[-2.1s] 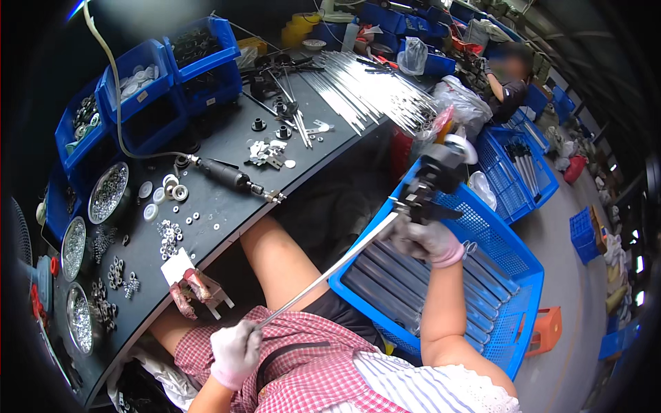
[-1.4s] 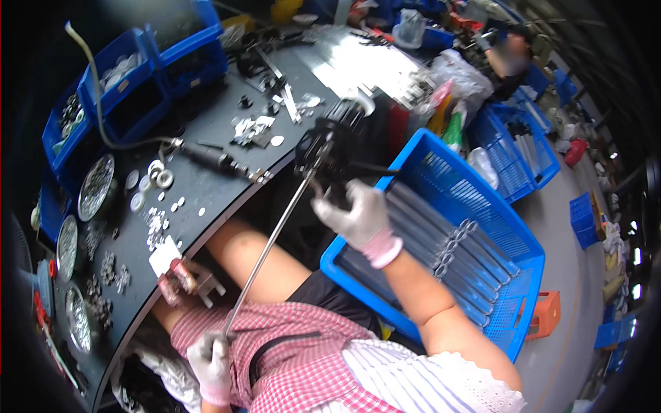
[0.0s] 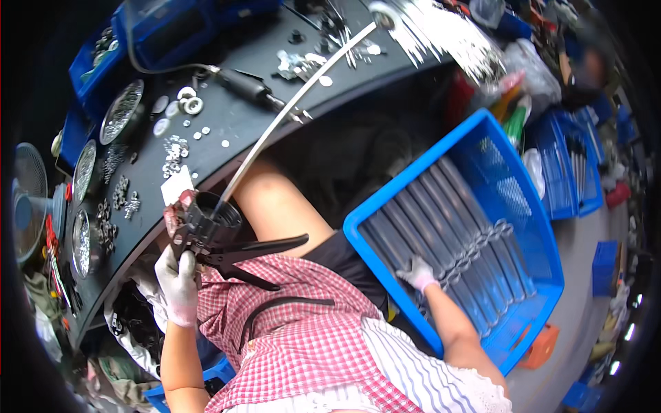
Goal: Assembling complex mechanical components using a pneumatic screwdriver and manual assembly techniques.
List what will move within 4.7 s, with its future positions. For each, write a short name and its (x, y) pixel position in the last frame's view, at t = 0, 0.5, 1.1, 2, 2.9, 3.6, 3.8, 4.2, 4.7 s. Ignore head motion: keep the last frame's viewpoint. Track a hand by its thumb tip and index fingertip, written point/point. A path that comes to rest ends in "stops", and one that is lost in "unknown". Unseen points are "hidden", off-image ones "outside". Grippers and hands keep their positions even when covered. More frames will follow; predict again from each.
black caulking gun handle with plunger rod: (207, 229) (212, 230) (177, 231) (191, 206) (187, 227) (70, 273) (85, 319) (114, 345) (131, 305)
silver metal barrel tube: hidden (537, 147) (430, 16) (262, 115) (319, 104) (59, 228) (55, 279) (49, 268) (133, 153)
left hand: (182, 250)/(191, 251) (189, 253)/(197, 245) (161, 266)/(159, 259) (166, 214)/(185, 207) (216, 199)/(160, 108) (85, 248)/(63, 249) (81, 293)/(65, 301) (111, 322)/(91, 329) (137, 294)/(107, 278)
right hand: (397, 273)/(412, 256) (550, 149)/(530, 128) (458, 11)/outside (210, 229)/(184, 146) (198, 207)/(194, 135) (319, 155)/(319, 164) (345, 202)/(344, 212) (345, 192)/(345, 188) (365, 171)/(370, 164)

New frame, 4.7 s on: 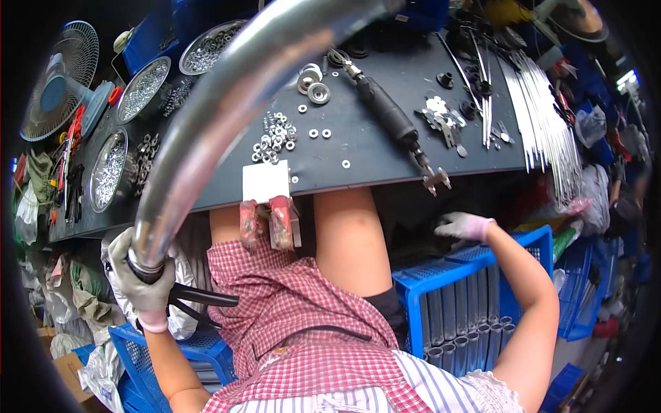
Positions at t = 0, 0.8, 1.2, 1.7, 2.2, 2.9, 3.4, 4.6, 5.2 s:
black caulking gun handle with plunger rod: (151, 275) (170, 284) (138, 279) (141, 281) (150, 276) (153, 289) (110, 375) (160, 343) hidden
silver metal barrel tube: (222, 103) (327, 222) (317, 252) (315, 240) (299, 251) (286, 211) (122, 310) (209, 330) (228, 338)
black ribbed end cap: (442, 235) (492, 168) (506, 224) (509, 198) (445, 219) (508, 163) (299, 132) (211, 369) (209, 364)
left hand: (161, 262)/(131, 234) (192, 283)/(169, 255) (162, 298)/(157, 257) (166, 296)/(158, 252) (173, 297)/(159, 244) (171, 295)/(146, 259) (95, 358)/(84, 365) (167, 332)/(167, 342) (174, 317)/(177, 322)
right hand: (435, 235)/(437, 226) (543, 238)/(487, 153) (471, 307)/(505, 293) (487, 309)/(490, 195) (452, 257)/(447, 186) (452, 260)/(448, 208) (206, 305)/(167, 253) (256, 268)/(251, 253) (268, 291)/(254, 287)

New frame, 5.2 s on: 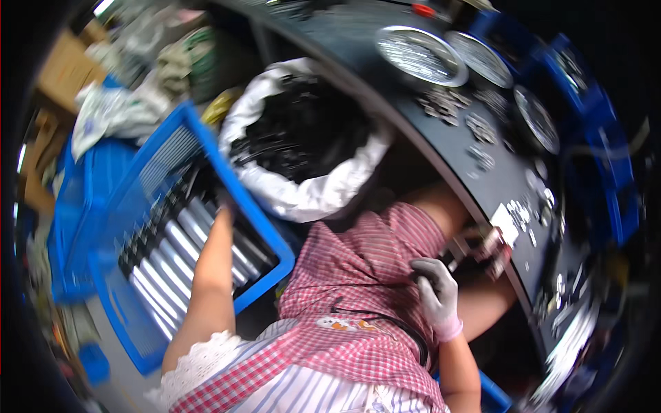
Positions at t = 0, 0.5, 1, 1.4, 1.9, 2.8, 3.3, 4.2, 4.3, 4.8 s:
left hand: (233, 171)/(226, 174) (367, 195)/(347, 200) (446, 239)/(428, 235) (454, 271)/(446, 267) (361, 291)/(361, 287) (315, 291)/(301, 283) (406, 256)/(408, 252) (350, 141)/(337, 132) (337, 125)/(325, 117) (402, 182)/(413, 166)
right hand: (421, 282)/(415, 269) (328, 403)/(326, 389) (298, 388)/(292, 386) (295, 399)/(291, 398) outside/(373, 409) (403, 395)/(415, 374) (430, 368)/(426, 361) (402, 298)/(396, 287) (394, 295)/(388, 281) (397, 237)/(390, 222)

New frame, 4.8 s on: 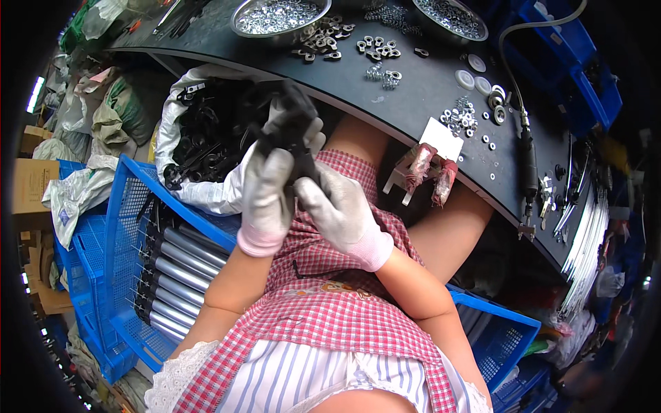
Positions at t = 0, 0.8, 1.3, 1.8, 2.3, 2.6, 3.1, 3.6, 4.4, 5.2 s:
bare black caulking gun handle frame: (284, 122) (277, 112) (367, 40) (410, 29) (407, 42) (412, 43) (411, 39) (397, 25) (400, 22) (333, 110)
small coil spring: hidden hidden (416, 71) (423, 63) (417, 72) (418, 69) (420, 74) hidden hidden (411, 139)
left hand: (262, 136)/(291, 112) (273, 134)/(274, 110) (399, 88)/(393, 62) (413, 66)/(413, 57) (403, 67)/(405, 63) (404, 67)/(406, 61) (405, 69)/(406, 58) (399, 53)/(394, 47) (407, 53)/(402, 49) (337, 131)/(332, 107)
right hand: (295, 189)/(294, 176) (383, 84)/(415, 86) (425, 71)/(416, 70) (429, 58)/(423, 64) (419, 68)/(420, 70) (420, 70)/(423, 69) (420, 68)/(421, 69) (414, 76)/(416, 70) (415, 63)/(421, 62) (416, 144)/(419, 135)

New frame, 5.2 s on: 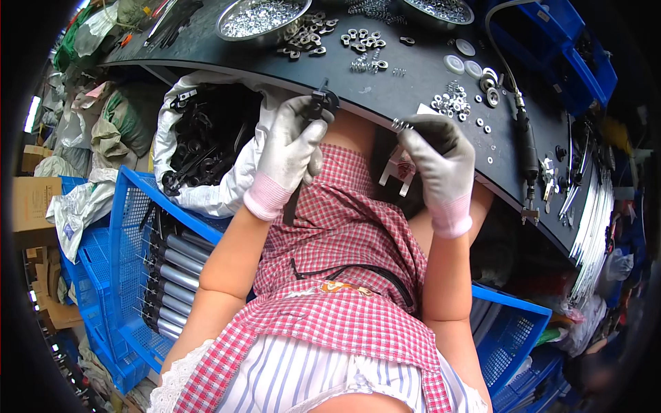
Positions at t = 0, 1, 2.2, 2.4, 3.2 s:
bare black caulking gun handle frame: (320, 103) (383, 111) (383, 94) (399, 96) (378, 100)
small coil spring: (401, 126) (396, 132) (384, 123) (404, 125) (383, 126)
flat metal release lever with round tab: hidden hidden (547, 153) (488, 132) (547, 162)
left hand: (324, 123)/(320, 101) (375, 143)/(378, 127) (378, 121)/(383, 116) (392, 121)/(397, 114) (376, 126)/(378, 123)
right hand: (405, 130)/(409, 121) (393, 141)/(390, 144) (543, 161)/(556, 137) (493, 139)/(517, 112) (556, 157)/(553, 152)

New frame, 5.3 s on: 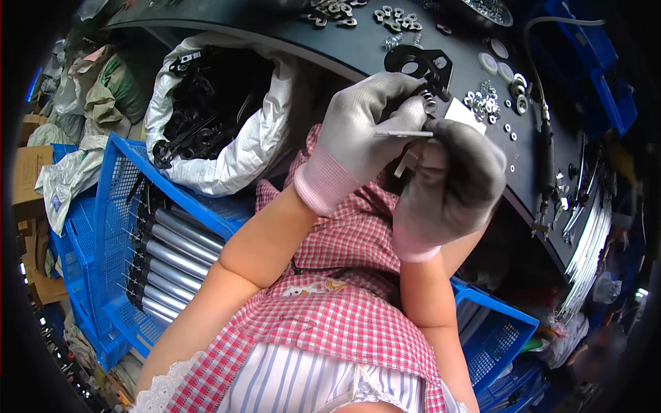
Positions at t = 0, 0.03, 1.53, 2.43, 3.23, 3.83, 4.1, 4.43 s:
bare black caulking gun handle frame: (419, 72) (414, 70) (332, 109) (446, 84) (478, 105) (495, 119) (488, 116) (480, 123)
flat metal release lever with round tab: (407, 134) (402, 138) (336, 141) (443, 133) (473, 132) (470, 165) (467, 163) hidden
small metal push plate with hole: (444, 29) (444, 29) (449, 27) hidden (480, 116) (490, 120) (485, 116) (474, 119)
left hand: (424, 104)/(427, 100) (416, 101)/(420, 96) (341, 158)/(333, 131) (420, 155)/(444, 43) (430, 154)/(492, 92) (444, 163)/(509, 125) (440, 163)/(506, 114) (431, 157)/(484, 121)
right hand: (445, 142)/(479, 124) (418, 140)/(443, 124) (455, 36)/(451, 26) (455, 114)/(461, 98) (510, 148)/(552, 99) (499, 134)/(489, 123) (495, 129)/(492, 120) (477, 132)/(497, 116)

